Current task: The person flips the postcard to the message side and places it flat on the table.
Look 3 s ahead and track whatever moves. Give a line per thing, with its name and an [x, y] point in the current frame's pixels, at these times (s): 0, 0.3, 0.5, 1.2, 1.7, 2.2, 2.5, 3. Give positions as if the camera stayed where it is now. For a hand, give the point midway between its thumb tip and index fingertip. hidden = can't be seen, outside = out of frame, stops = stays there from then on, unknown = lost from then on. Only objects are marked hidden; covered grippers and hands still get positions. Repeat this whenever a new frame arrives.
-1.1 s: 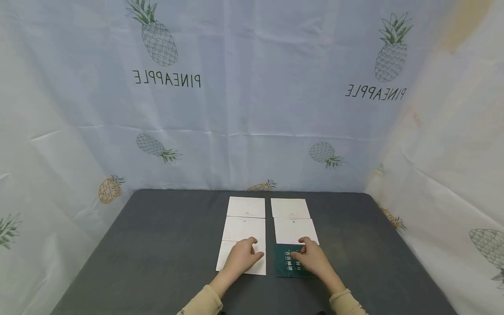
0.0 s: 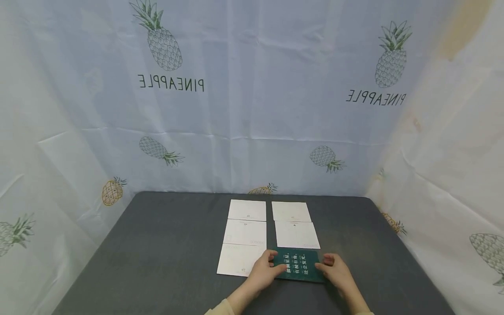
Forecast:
green and white postcard: [299, 264] [300, 261] [301, 256] [306, 249] [306, 260] [302, 267] [302, 265] [302, 263]
left hand: [282, 263] [277, 257] [280, 255] [282, 251] [283, 260] [287, 273] stops
right hand: [322, 264] [326, 263] [327, 258] [330, 251] [330, 261] [323, 271] stops

